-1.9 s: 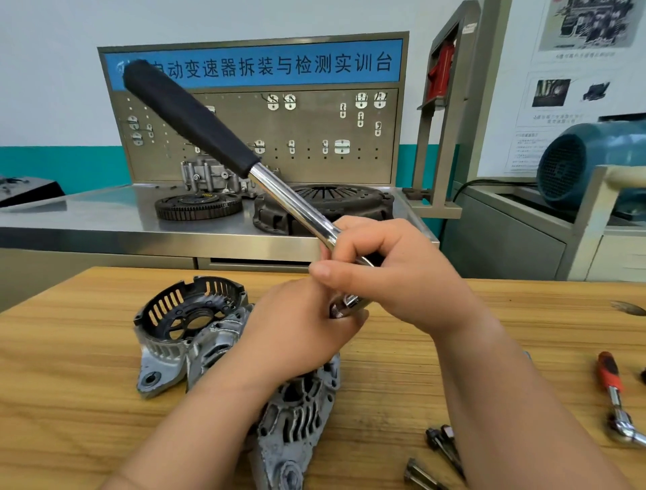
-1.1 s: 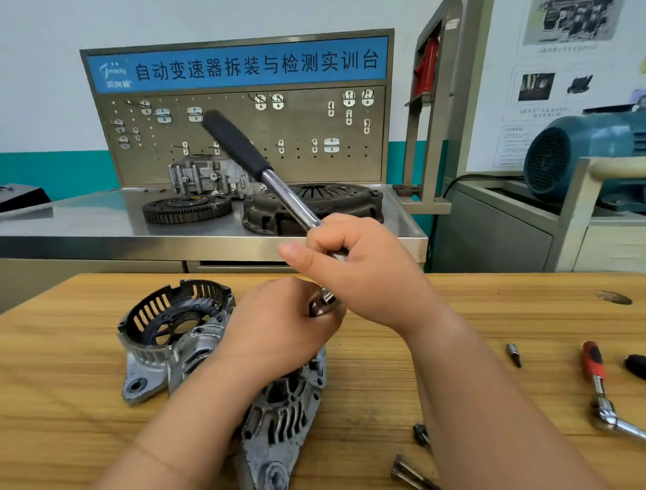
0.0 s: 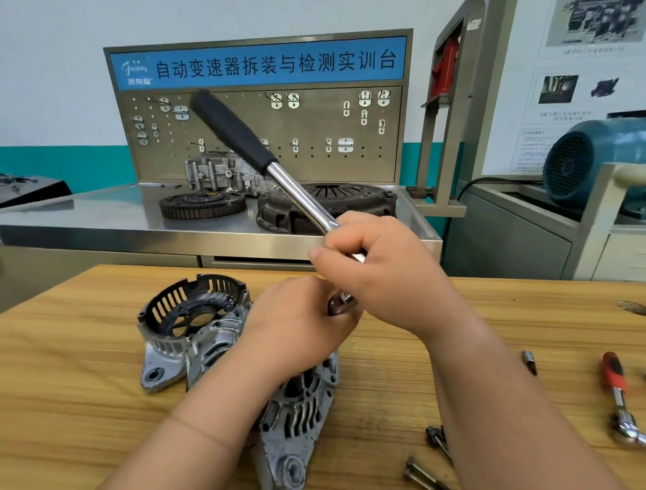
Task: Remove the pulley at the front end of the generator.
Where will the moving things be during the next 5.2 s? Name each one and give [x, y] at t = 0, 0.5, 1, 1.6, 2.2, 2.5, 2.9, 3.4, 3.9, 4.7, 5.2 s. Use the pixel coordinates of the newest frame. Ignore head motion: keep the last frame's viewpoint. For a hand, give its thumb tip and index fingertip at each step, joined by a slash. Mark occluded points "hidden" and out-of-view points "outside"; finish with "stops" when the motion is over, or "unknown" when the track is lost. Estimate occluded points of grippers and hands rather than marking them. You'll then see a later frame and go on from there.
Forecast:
black-handled ratchet wrench with socket: [295, 192] [360, 219] [302, 197] [355, 215] [290, 190] [347, 213] [283, 191] [348, 215] [280, 190] [316, 203] [354, 279]
left hand: [359, 300]/[329, 314] [353, 304]/[325, 326] [348, 311]/[328, 320] [352, 309]/[332, 338] [353, 304]/[316, 323] [351, 306]/[311, 325] [355, 305]/[326, 314] [348, 301]/[313, 322] [353, 301]/[339, 308] [350, 297]/[320, 318] [347, 294]/[319, 319]
right hand: [316, 251]/[347, 275] [342, 233]/[346, 268] [306, 255]/[340, 281] [336, 236]/[351, 274] [302, 236]/[320, 267] [342, 238]/[338, 260] [297, 255]/[323, 279] [329, 239]/[342, 266] [302, 265]/[327, 284] [310, 246]/[338, 277] [336, 244]/[341, 267]

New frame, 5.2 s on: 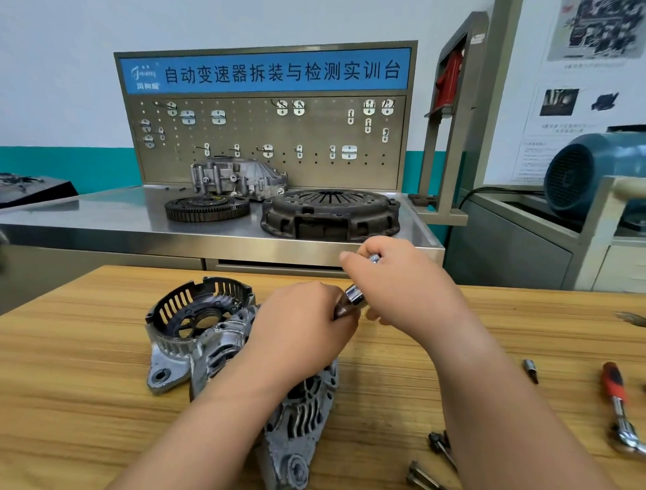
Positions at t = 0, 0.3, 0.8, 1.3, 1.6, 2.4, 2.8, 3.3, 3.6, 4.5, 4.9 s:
black-handled ratchet wrench with socket: [361, 285] [360, 292] [329, 210] [335, 206] [369, 255] [403, 263] [426, 248] [582, 321] outside [604, 431] [599, 434]
black grooved pulley: hidden hidden hidden [311, 356] [304, 346] [303, 341] [304, 346] hidden hidden [302, 338] [302, 338]
large steel hex nut: hidden hidden hidden hidden hidden [324, 334] [324, 334] [336, 338] [375, 338] [507, 435] [567, 478]
left hand: [353, 299]/[326, 323] [353, 302]/[324, 325] [361, 308]/[326, 326] [373, 288]/[358, 299] [311, 251]/[340, 281] [303, 255]/[335, 275] [320, 282]/[332, 291] [358, 332]/[338, 336] [390, 335]/[376, 343] outside [579, 477]/[568, 474]
right hand: [344, 251]/[349, 273] [353, 255]/[352, 272] [345, 274]/[331, 292] [352, 268]/[343, 265] [365, 282]/[367, 265] [399, 273]/[400, 251] [418, 260]/[424, 238] [587, 330]/[592, 303] outside [618, 468]/[590, 407] [637, 466]/[581, 408]

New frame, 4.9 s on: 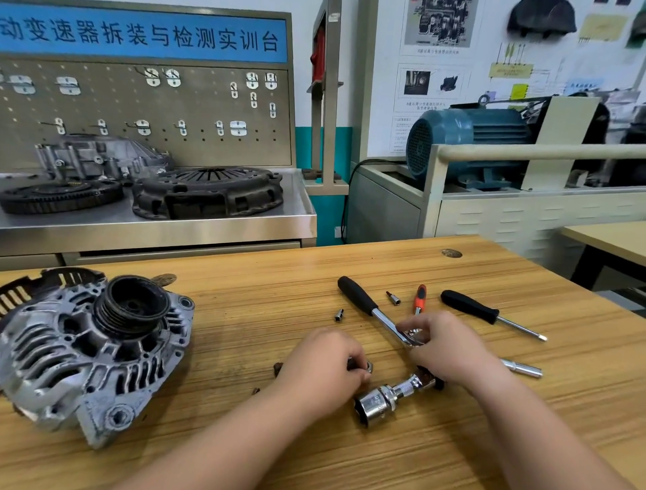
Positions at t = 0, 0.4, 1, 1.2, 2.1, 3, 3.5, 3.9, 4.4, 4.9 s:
black-handled ratchet wrench with socket: [399, 334] [398, 335] [387, 320] stops
silver generator front housing with rotor: [96, 354] [96, 354] [96, 358] [109, 357] [102, 353] [128, 347] [120, 354] [113, 362] [111, 361] [108, 364]
black grooved pulley: [132, 305] [132, 305] [126, 307] [127, 299] [250, 323] hidden hidden hidden hidden [246, 337]
left hand: [374, 365]/[370, 366] [337, 343]/[341, 345] [61, 313]/[72, 290] [66, 313]/[71, 282] [37, 315]/[58, 282] [15, 308]/[39, 316] [51, 319]/[51, 293] [23, 327]/[42, 295] [38, 314]/[52, 300] [13, 304]/[47, 348]
right hand: [416, 349]/[389, 320] [406, 327]/[398, 311] [104, 314]/[146, 270] [65, 313]/[139, 295] [237, 333]/[250, 306] [166, 286]/[173, 304] [127, 313]/[159, 313] [97, 336]/[159, 311] [70, 339]/[160, 294] [156, 265]/[163, 327]

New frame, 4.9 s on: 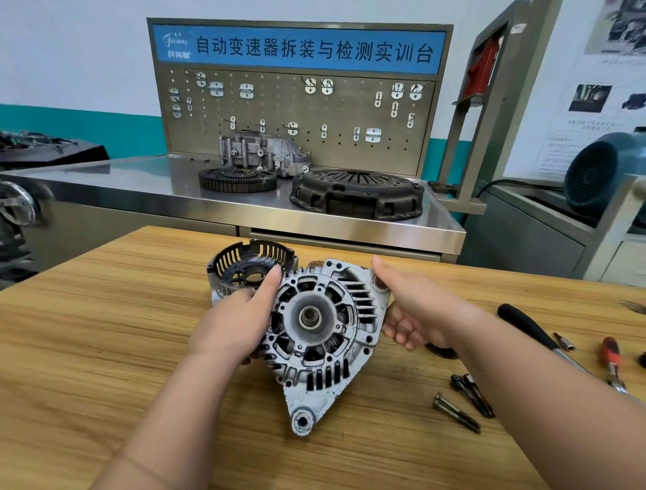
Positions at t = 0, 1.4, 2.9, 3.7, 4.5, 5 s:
silver generator front housing with rotor: [316, 329] [332, 332] [368, 293] [415, 395] [449, 453] [422, 405]
left hand: [277, 265]/[270, 303] [311, 274]/[280, 294] [299, 310]/[308, 377] [363, 427]/[373, 468] [413, 462]/outside outside
right hand: [371, 256]/[366, 311] [354, 275]/[379, 313] [447, 253]/[445, 306] [477, 350]/[487, 407] [497, 450]/[460, 400] outside/[446, 327]

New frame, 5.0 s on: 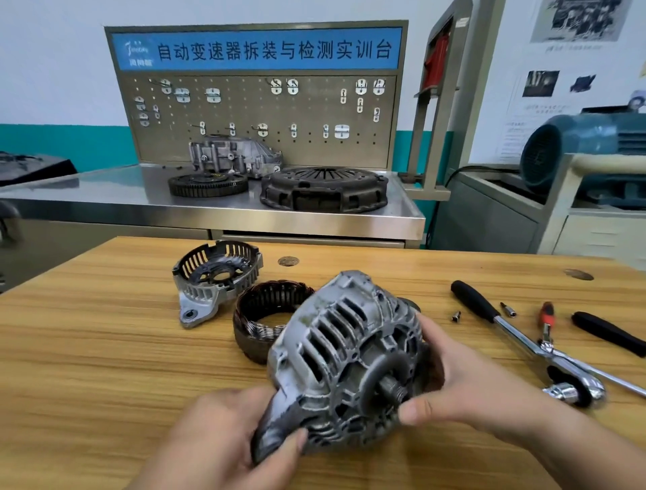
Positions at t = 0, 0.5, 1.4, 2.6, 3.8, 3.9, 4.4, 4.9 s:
silver generator front housing with rotor: [345, 366] [297, 357] [315, 366] [316, 402] [318, 391] [318, 393] [300, 394] [259, 353]
left hand: [314, 459]/[297, 457] [228, 428]/[198, 426] [230, 420]/[204, 415] [287, 487]/[282, 342] [290, 476]/[290, 343] [291, 475]/[286, 341] [275, 484]/[263, 343] [220, 400]/[237, 326]

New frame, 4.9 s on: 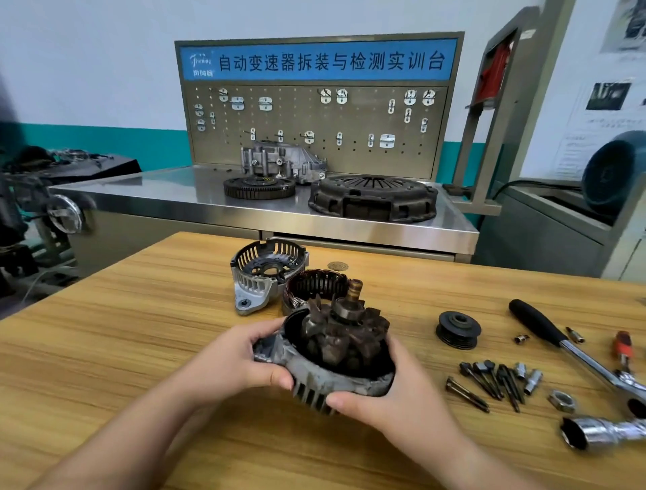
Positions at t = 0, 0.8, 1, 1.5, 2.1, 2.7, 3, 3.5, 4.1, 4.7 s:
black-handled ratchet wrench with socket: [591, 364] [591, 364] [591, 364] [591, 364] [615, 386] [613, 385] [621, 353] [605, 357] [619, 358] [608, 357]
silver generator front housing with rotor: [333, 352] [322, 322] [319, 336] [377, 334] stops
left hand: [302, 391]/[307, 324] [274, 327]/[279, 289] [269, 340]/[280, 290] [403, 338]/[398, 289] [627, 446]/[581, 408] [620, 420]/[570, 409] [618, 385]/[594, 391] [591, 415]/[579, 409] [605, 412]/[573, 400] [636, 388]/[628, 402]
right hand: [320, 412]/[350, 325] [309, 359]/[349, 296] [440, 329]/[442, 302] [635, 360]/[644, 378] [627, 389]/outside outside outside outside outside outside

